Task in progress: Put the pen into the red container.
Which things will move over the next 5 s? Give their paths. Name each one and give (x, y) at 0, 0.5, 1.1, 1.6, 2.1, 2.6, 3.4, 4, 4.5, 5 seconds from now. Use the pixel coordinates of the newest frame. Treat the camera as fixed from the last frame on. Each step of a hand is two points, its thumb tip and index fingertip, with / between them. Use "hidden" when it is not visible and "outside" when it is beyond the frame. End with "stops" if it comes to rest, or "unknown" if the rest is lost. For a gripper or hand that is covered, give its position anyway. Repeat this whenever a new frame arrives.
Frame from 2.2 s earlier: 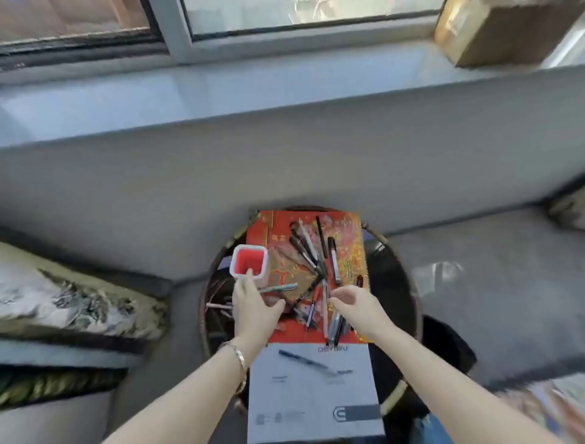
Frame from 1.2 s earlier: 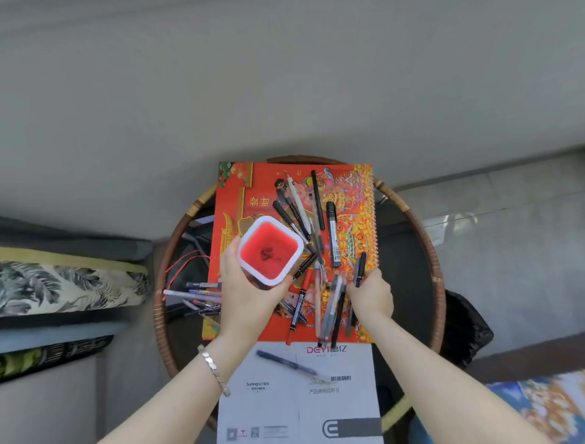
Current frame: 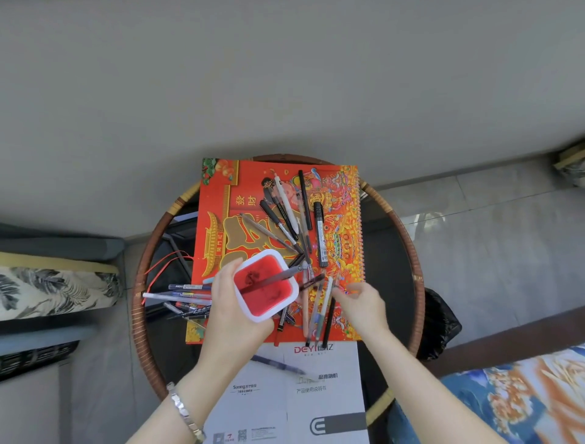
red container with white rim: (265, 285) (261, 297) (307, 298) (293, 293) (273, 291) (278, 311) (271, 275) (261, 266) (293, 275) (299, 290)
dark gray pen: (271, 279) (266, 292) (295, 299) (297, 287) (276, 284) (284, 300) hidden hidden hidden hidden
black capped pen: (314, 281) (358, 267) (358, 267) (351, 260) (335, 292) (407, 276) (284, 277) (272, 268) hidden hidden
pair of white and black pens: (326, 311) (326, 316) (314, 306) (297, 301) (279, 297) (285, 315) hidden hidden hidden hidden
translucent gray pen: (315, 311) (315, 311) (315, 311) (315, 311) (334, 319) hidden (278, 259) hidden hidden hidden
thick black marker: (321, 234) (321, 234) (321, 234) (321, 234) (321, 234) (321, 234) (321, 234) (324, 250) (323, 267) (313, 273)
left hand: (276, 317)/(257, 258) (271, 333)/(250, 270) (320, 322)/(291, 262) (299, 324)/(282, 265) (279, 323)/(258, 264) (286, 341)/(267, 279) (287, 302)/(256, 247) (282, 292)/(248, 241) (317, 295)/(294, 248) (313, 317)/(295, 257)
right hand: (335, 284)/(345, 282) (319, 307)/(324, 314) (335, 282)/(331, 283) (352, 271)/(361, 262) (324, 300)/(333, 307) (368, 270)/(366, 261) (323, 236)/(330, 223) (310, 244)/(318, 247) (299, 260)/(306, 252) (318, 297)/(331, 226)

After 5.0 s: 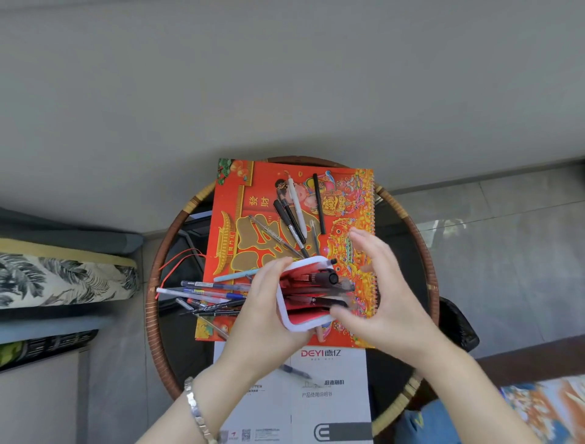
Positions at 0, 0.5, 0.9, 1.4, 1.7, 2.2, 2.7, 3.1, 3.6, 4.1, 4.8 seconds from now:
red container with white rim: (306, 295) (324, 329) (329, 306) (326, 310) (340, 300) (337, 297) (342, 306) (333, 302) (320, 307) (329, 295) (322, 303)
thick black marker: (322, 277) (338, 321) (326, 298) (312, 288) (325, 278) (312, 274) (321, 272) (328, 270) (313, 275) (321, 262) (304, 266)
bunch of black pens: (218, 309) (218, 309) (218, 309) (232, 322) (205, 281) (267, 312) (318, 320) (303, 308) (277, 309) (282, 299) hidden
bunch of blue and clear pens: (215, 289) (215, 289) (215, 289) (215, 289) (215, 289) (215, 289) (215, 289) (215, 289) (215, 302) (141, 254) (200, 310)
left hand: (320, 322)/(303, 260) (316, 361)/(321, 291) (244, 316)/(238, 285) (250, 316)/(248, 300) (254, 283)/(253, 267) (321, 304)/(329, 304) (338, 303)/(334, 255) (239, 300)/(241, 279) (240, 305)/(243, 293) (237, 240)/(244, 234) (295, 290)/(268, 242)
right hand: (325, 303)/(341, 231) (329, 376)/(335, 282) (329, 345)/(344, 273) (320, 344)/(342, 279) (333, 335)/(356, 269) (324, 332)/(350, 266) (311, 342)/(343, 274) (320, 333)/(354, 272) (305, 333)/(339, 276) (315, 326)/(349, 262) (302, 340)/(335, 269)

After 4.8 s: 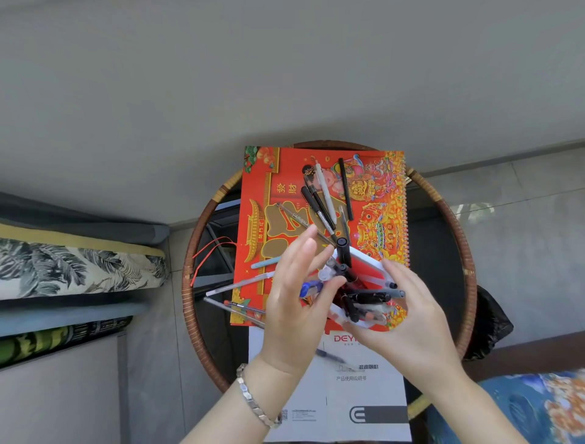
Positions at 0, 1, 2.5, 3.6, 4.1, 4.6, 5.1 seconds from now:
red container with white rim: (363, 287) (396, 292) (387, 290) (378, 297) (382, 295) (390, 299) (367, 296)
thick black marker: (344, 251) (394, 252) hidden (372, 256) (368, 253) (366, 256) (364, 258)
bunch of blue and clear pens: (314, 285) (392, 274) (447, 334) (463, 335) (462, 339) (397, 334) (354, 330)
pair of black and gray gel pens: hidden (312, 272) (351, 252) (278, 247) (341, 271) (344, 278) (347, 284)
left hand: (339, 275)/(318, 225) (301, 279)/(300, 262) (357, 269)/(343, 292) (330, 234)/(329, 249) (353, 265)/(352, 234) (391, 311)/(385, 244) (270, 312)/(266, 283)
right hand: (344, 324)/(375, 254) (381, 319)/(421, 262) (366, 321)/(401, 251) (365, 331)/(403, 262) (363, 332)/(401, 261) (359, 337)/(393, 265) (352, 330)/(388, 263)

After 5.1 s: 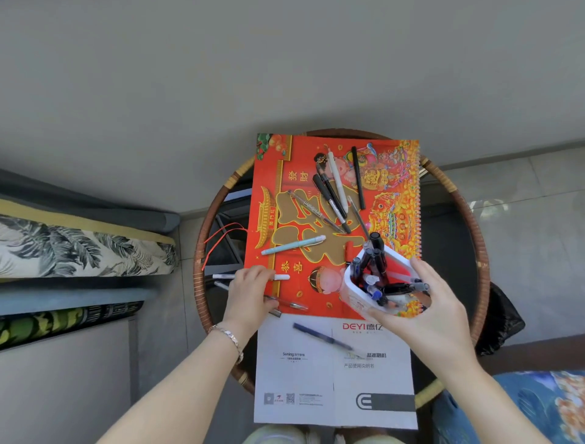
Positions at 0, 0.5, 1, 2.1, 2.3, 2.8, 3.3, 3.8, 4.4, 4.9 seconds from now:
red container with white rim: (378, 282) (372, 280) (382, 276) (385, 280) (392, 279) (391, 293) (386, 305) (413, 306) (404, 299) (390, 301)
thick black marker: (377, 244) (367, 244) (380, 235) (375, 243) (379, 247) (388, 257) (383, 270) (412, 270) (399, 260) (378, 264)
bunch of blue and clear pens: (375, 292) (366, 291) (378, 287) (382, 307) (382, 311) (385, 304) (381, 314) (408, 315) (398, 314) (383, 326)
pair of orange-capped and white pens: (254, 286) (258, 280) (244, 192) (391, 263) (393, 266) (396, 273) (365, 295) (408, 289) (417, 284) (402, 297)
clear gray pen: (245, 298) (245, 298) (245, 298) (245, 298) (245, 298) (245, 298) (246, 303) (296, 330) (311, 269) (358, 300)
dark blue pen with clear cap: (329, 340) (329, 340) (329, 340) (329, 340) (329, 340) (329, 340) (329, 340) (341, 346) (287, 237) (349, 292)
left hand: (279, 299)/(276, 270) (282, 275)/(281, 271) (270, 204)/(273, 199) (359, 260)/(366, 237) (371, 278)/(380, 241) (304, 299)/(307, 276) (273, 306)/(270, 298) (333, 336)/(334, 319) (294, 241)/(291, 221) (363, 284)/(364, 286)
right hand: (363, 313)/(400, 251) (351, 309)/(392, 253) (366, 307)/(409, 243) (370, 318)/(405, 251) (371, 321)/(405, 248) (373, 322)/(414, 263) (372, 333)/(409, 275) (395, 334)/(437, 278) (391, 331)/(426, 270) (372, 336)/(407, 271)

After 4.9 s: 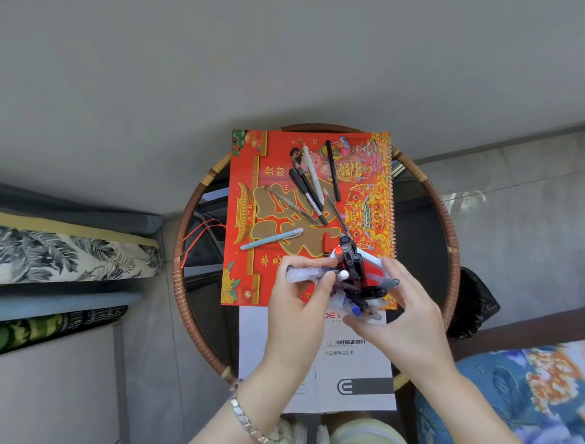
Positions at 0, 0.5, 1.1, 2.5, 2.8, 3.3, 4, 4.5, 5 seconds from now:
red container with white rim: (360, 284) (348, 289) (286, 266) (258, 267) (275, 270) (321, 268) (329, 268) (302, 263) (291, 264)
bunch of blue and clear pens: (354, 308) (331, 298) (304, 286) (273, 279) (295, 281) (337, 281) (326, 275) (318, 271) (307, 272)
pair of orange-capped and white pens: (341, 264) (329, 274) hidden (248, 247) (267, 248) (314, 241) hidden hidden hidden
light blue pen: (271, 239) (271, 239) hidden (323, 241) (378, 220) (393, 233) hidden hidden hidden
red and black pen: hidden hidden hidden hidden (351, 229) (389, 224) (334, 239) (310, 246) (297, 248)
pale pink pen: (353, 262) (353, 262) (353, 262) (353, 262) (353, 262) (353, 262) (353, 262) (353, 262) (373, 296)
slim gray pen with clear cap: (336, 214) (336, 214) (336, 214) (336, 214) (336, 214) (336, 214) (336, 214) (336, 214) (381, 218)
left hand: (332, 267)/(331, 269) (320, 266)/(329, 231) (294, 295)/(273, 229) (279, 289)/(244, 235) (297, 295)/(262, 234) (343, 294)/(310, 231) (343, 287)/(327, 238) (328, 283)/(305, 247) (314, 287)/(290, 240)
right hand: (344, 318)/(376, 254) (328, 328)/(358, 256) (296, 301)/(301, 207) (317, 245)/(328, 232) (371, 196)/(384, 163) (397, 204)/(406, 201) (339, 277)/(346, 230) (342, 234)/(351, 216) (372, 238)/(364, 252)

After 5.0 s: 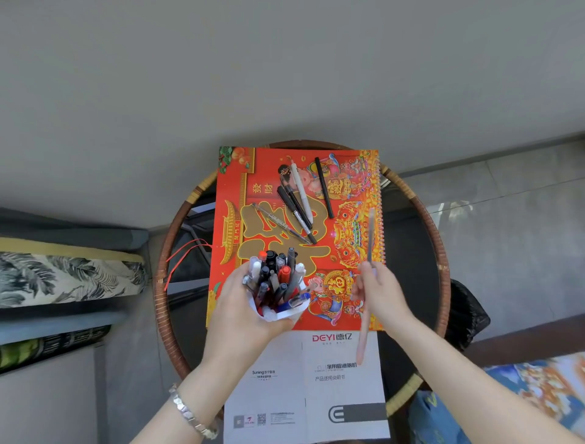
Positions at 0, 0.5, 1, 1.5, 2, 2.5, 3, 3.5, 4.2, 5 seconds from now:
red container with white rim: (278, 292) (314, 303) (309, 316) (296, 310) (316, 309) (294, 285) (265, 241) (261, 244) (286, 278) (309, 294)
bunch of blue and clear pens: (295, 300) (331, 315) (333, 316) (335, 318) (337, 320) (320, 290) (288, 246) (284, 250) hidden hidden
red and black pen: (284, 276) (320, 285) (313, 286) (306, 287) (328, 287) (307, 263) (278, 224) (274, 227) (298, 254) (325, 263)
pale pink pen: (364, 328) (343, 302) (315, 306) (308, 310) (324, 313) hidden hidden hidden hidden hidden
slim gray pen with clear cap: (371, 240) (456, 231) (434, 256) (413, 279) hidden hidden hidden hidden hidden hidden
slim black pen: (324, 188) (324, 188) (324, 188) (324, 188) (324, 188) (324, 188) (310, 175) (308, 186) (387, 287) (338, 293)
white pen with pink clicker: (302, 190) (302, 190) (302, 190) (302, 190) (302, 190) (302, 190) (302, 190) (306, 192) (375, 256) (328, 281)
left hand: (302, 315)/(276, 267) (333, 332)/(310, 275) (333, 338)/(309, 284) (324, 339)/(295, 288) (341, 339)/(315, 279) (322, 308)/(290, 257) (285, 259)/(262, 219) (275, 263)/(247, 212) (308, 303)/(291, 267) (326, 314)/(307, 257)
right hand: (362, 260)/(354, 274) (393, 246)/(376, 257) (312, 299)/(297, 277) (378, 279)/(375, 279) (348, 295)/(348, 258) (332, 234)/(319, 227) (310, 181)/(324, 175) (306, 201)/(316, 198) (350, 265)/(343, 269) (316, 280)/(345, 249)

